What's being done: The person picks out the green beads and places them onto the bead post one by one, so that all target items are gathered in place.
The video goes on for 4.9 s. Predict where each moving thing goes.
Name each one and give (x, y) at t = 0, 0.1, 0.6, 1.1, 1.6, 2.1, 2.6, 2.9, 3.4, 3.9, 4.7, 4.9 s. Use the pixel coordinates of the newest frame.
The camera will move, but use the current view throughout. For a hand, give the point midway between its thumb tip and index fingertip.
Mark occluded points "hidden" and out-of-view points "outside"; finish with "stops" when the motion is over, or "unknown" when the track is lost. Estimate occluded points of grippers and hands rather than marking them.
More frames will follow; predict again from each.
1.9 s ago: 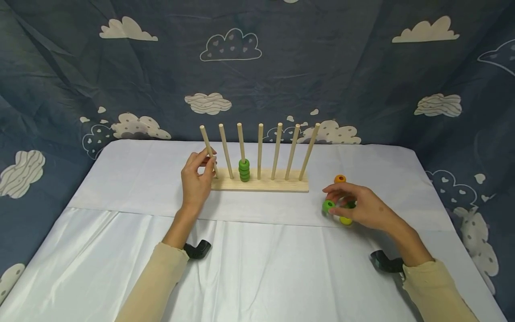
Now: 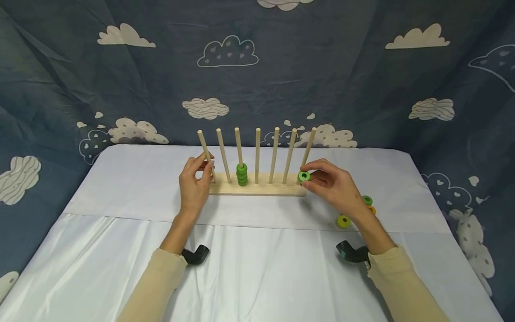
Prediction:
green wooden bead: (304, 177) (303, 176) (297, 171) (288, 168) (284, 163) (279, 159) (272, 158) (268, 156) (262, 153) (255, 148) (251, 140) (250, 137)
right hand: (312, 177) (311, 176) (307, 175) (299, 171) (295, 166) (290, 161) (284, 159) (281, 159) (274, 155) (269, 151) (262, 143) (261, 140)

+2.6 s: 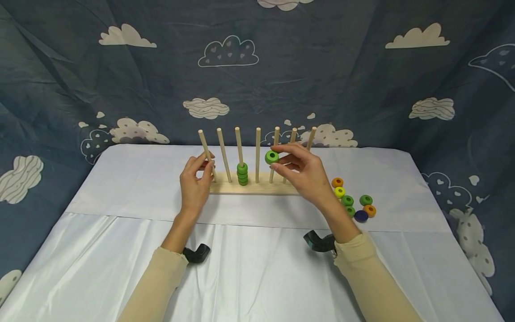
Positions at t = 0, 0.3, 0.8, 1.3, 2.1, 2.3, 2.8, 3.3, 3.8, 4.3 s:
green wooden bead: (272, 157) (268, 156) (262, 152) (256, 147) (252, 140) (250, 137) (245, 130) (240, 127) stops
right hand: (284, 158) (281, 158) (274, 154) (269, 150) (262, 143) (261, 140) (257, 134) (251, 132) stops

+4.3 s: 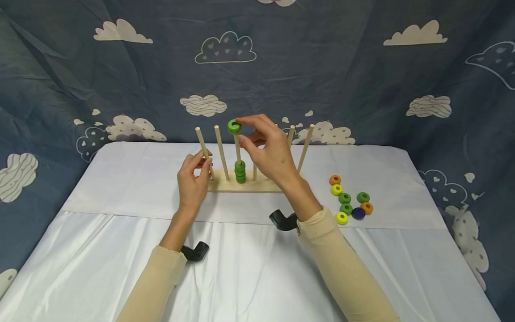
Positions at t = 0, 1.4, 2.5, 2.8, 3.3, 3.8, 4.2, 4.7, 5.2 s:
green wooden bead: (234, 127) (239, 160) stops
right hand: (248, 131) (274, 147) (306, 156) (312, 158) (321, 163) (335, 166) (347, 167) (354, 173) (364, 182)

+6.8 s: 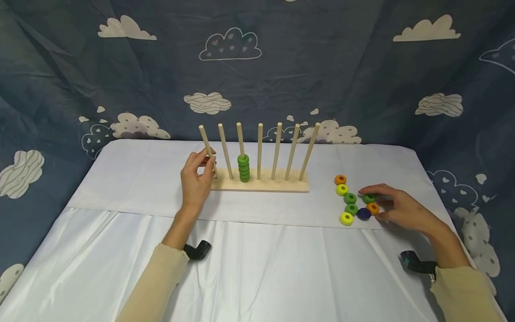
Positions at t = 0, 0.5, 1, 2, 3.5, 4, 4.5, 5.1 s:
green wooden bead: (369, 198) (367, 198) (368, 199) (368, 182) (345, 170) (338, 169) (330, 168) (317, 168)
orange wooden bead: (373, 208) (362, 203) stops
right hand: (376, 206) (372, 202) (372, 199) (373, 181) (352, 170) (345, 169) (338, 168) (325, 169)

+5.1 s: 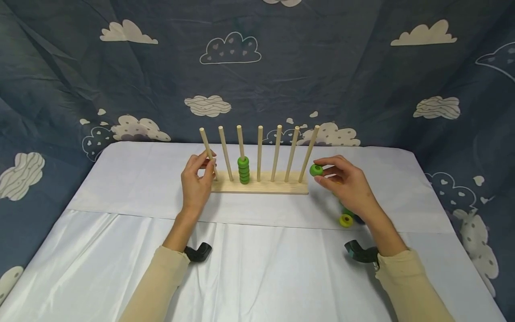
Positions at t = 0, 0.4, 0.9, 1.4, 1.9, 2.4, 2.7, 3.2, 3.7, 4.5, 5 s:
green wooden bead: (316, 170) (310, 168) (302, 166) (291, 162) (283, 159) (267, 158) (260, 157) (254, 152) (249, 148) (244, 138) (241, 130)
right hand: (325, 170) (319, 171) (312, 167) (302, 164) (294, 160) (278, 160) (272, 159) (265, 155) (261, 152) (255, 140) (252, 133)

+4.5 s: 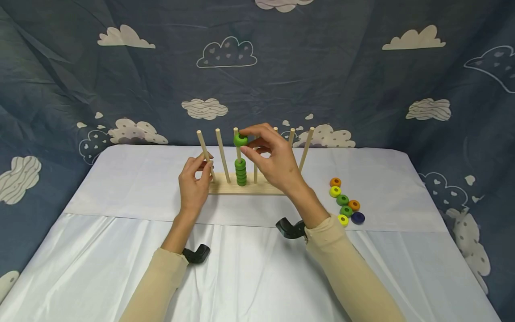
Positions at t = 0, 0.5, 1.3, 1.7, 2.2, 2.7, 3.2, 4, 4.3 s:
green wooden bead: (241, 140) (238, 132) (238, 127) (236, 127) (236, 131) (236, 135) (240, 158) stops
right hand: (252, 142) (248, 135) (248, 130) (247, 130) (246, 134) (248, 137) (258, 139) (291, 144) (304, 145)

